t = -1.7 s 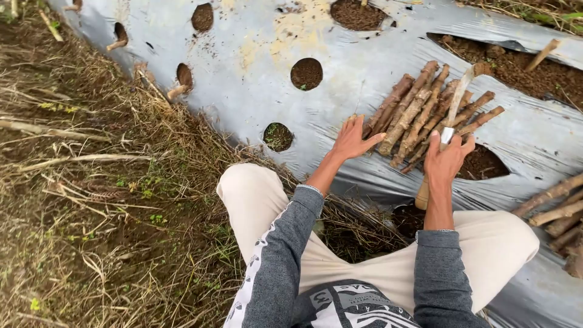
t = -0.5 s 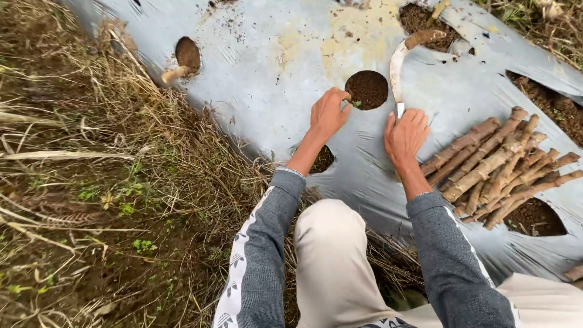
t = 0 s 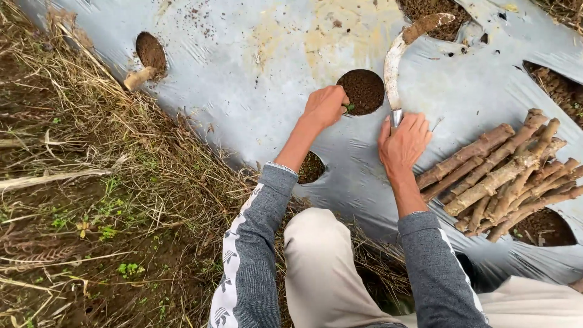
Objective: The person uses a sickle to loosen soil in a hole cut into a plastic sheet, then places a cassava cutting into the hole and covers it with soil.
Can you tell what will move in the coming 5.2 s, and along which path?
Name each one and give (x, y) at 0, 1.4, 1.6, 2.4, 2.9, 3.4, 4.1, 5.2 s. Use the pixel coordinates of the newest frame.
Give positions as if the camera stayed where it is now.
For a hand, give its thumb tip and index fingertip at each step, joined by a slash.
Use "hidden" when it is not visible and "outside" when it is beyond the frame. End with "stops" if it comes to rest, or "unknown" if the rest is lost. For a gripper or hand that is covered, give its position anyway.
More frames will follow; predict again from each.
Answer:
curved sickle with wooden handle: (393, 94) (392, 94) (392, 94) (395, 96) (399, 103) (322, 159) (332, 165) (336, 144)
left hand: (340, 109)/(342, 104) (351, 117)/(357, 112) (357, 117)/(347, 113) (355, 117)/(357, 111) (312, 196)/(313, 187) (276, 234)/(277, 223) (280, 181)/(277, 176) (290, 178)/(292, 175)
right hand: (388, 117)/(403, 119) (388, 116)/(401, 119) (389, 116)/(402, 117) (393, 115)/(405, 119) (394, 123)/(413, 116) (331, 181)/(342, 174) (346, 186)/(354, 176) (345, 158)/(354, 156)

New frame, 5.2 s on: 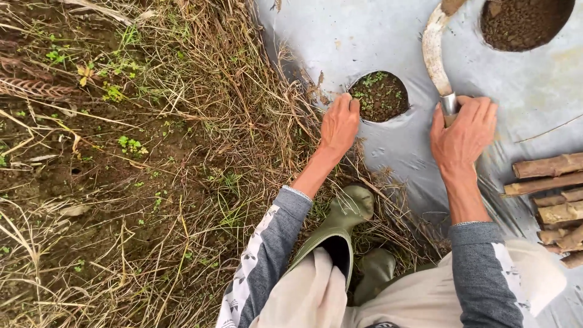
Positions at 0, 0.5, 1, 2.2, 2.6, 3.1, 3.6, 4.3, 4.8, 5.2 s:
curved sickle with wooden handle: (441, 80) (441, 80) (440, 81) (458, 77) stops
left hand: (348, 108)/(353, 106) (331, 134)/(333, 131) (351, 94)/(350, 103) (368, 83)/(367, 89) (375, 84)/(374, 77) (372, 81)/(379, 83) (379, 97)/(380, 85) (383, 92)/(379, 101) (387, 99)/(399, 94) (389, 108)/(396, 101)
right hand: (442, 104)/(461, 104) (441, 103)/(461, 103) (439, 102)/(458, 103) (451, 103)/(478, 108) (456, 106)/(479, 110) stops

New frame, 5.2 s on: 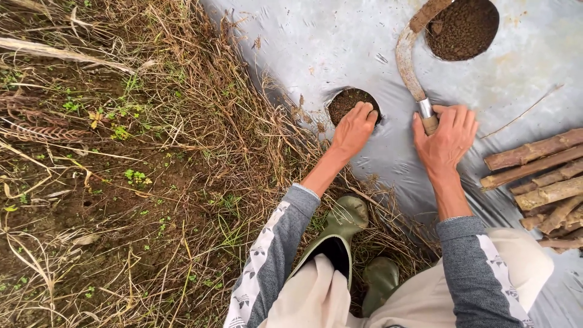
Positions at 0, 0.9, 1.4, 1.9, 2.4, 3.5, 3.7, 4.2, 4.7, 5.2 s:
left hand: (366, 120)/(371, 113) (346, 111)/(346, 111) (337, 113)/(348, 106) (340, 106)/(348, 96) (359, 107)/(358, 115) (360, 112)/(359, 116) (363, 113)/(371, 109) (360, 131)/(359, 120) (349, 115)/(350, 109) (352, 118)/(354, 114)

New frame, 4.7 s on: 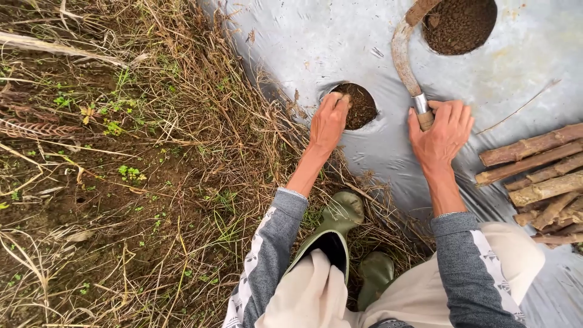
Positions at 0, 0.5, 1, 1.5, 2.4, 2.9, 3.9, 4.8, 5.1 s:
curved sickle with wooden handle: (412, 84) (412, 84) (411, 85) (411, 85) (411, 84) (363, 138) (383, 156) (381, 154) (375, 151)
left hand: (347, 109)/(348, 103) (349, 112)/(352, 108) (354, 103)/(355, 99) (346, 99)/(348, 92) (335, 121)/(338, 116) (303, 151)/(301, 143) (335, 144)/(334, 142) (337, 153)/(335, 132) (338, 152)/(335, 130)
right hand: (415, 108)/(433, 107) (415, 108)/(433, 107) (414, 109)/(433, 106) (415, 110)/(432, 107) (416, 111)/(432, 108) (368, 167)/(374, 166) (376, 175)/(391, 182) (373, 178)/(391, 184) (370, 173)/(387, 179)

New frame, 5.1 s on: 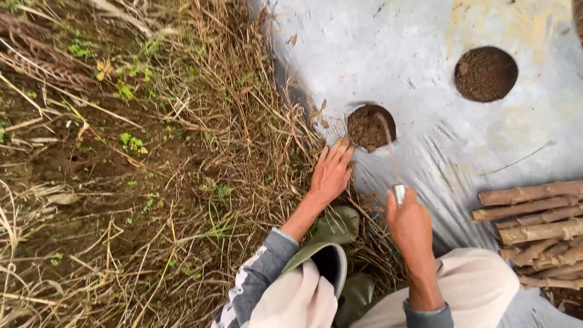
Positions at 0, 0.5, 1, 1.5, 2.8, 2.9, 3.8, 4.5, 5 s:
curved sickle with wooden handle: (395, 173) (396, 170) (405, 179) (384, 182) (393, 191) (391, 197) (392, 170) (393, 174) (390, 178)
left hand: (351, 168)/(352, 147) (370, 178)/(374, 156) (375, 174)/(374, 150) (365, 173)/(364, 153) (361, 171)/(358, 150) (361, 173)/(360, 149) (364, 176)/(365, 149) stops
right hand: (389, 193)/(400, 202) (386, 188)/(397, 196) (398, 200)/(405, 209) (383, 202)/(390, 210) (384, 213)/(398, 220) (383, 217)/(398, 225) (390, 188)/(397, 198) (389, 191)/(402, 202) (389, 197)/(400, 207)

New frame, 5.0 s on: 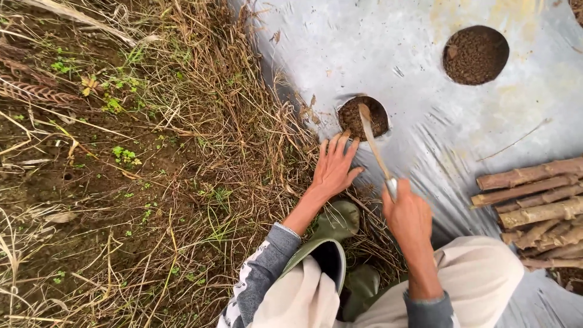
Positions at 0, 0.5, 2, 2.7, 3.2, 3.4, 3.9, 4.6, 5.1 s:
curved sickle with wooden handle: (384, 169) (371, 155) (381, 158) (372, 156) (396, 165) (414, 163) (465, 109) (499, 107) (498, 107)
left hand: (362, 170)/(358, 140) (362, 170)/(358, 139) (355, 166)/(352, 140) (355, 167)/(353, 140) (358, 163)/(354, 138) (367, 147)/(364, 124) (383, 127)/(376, 119) (386, 123)/(376, 115) (428, 78)/(411, 82)
right hand: (384, 189)/(396, 197) (368, 172)/(375, 176) (377, 176)/(379, 181) (373, 177)/(375, 178) (396, 187)/(398, 195) (401, 184)/(408, 196) (451, 127)/(472, 133) (479, 128)/(493, 138) (478, 129)/(489, 139)

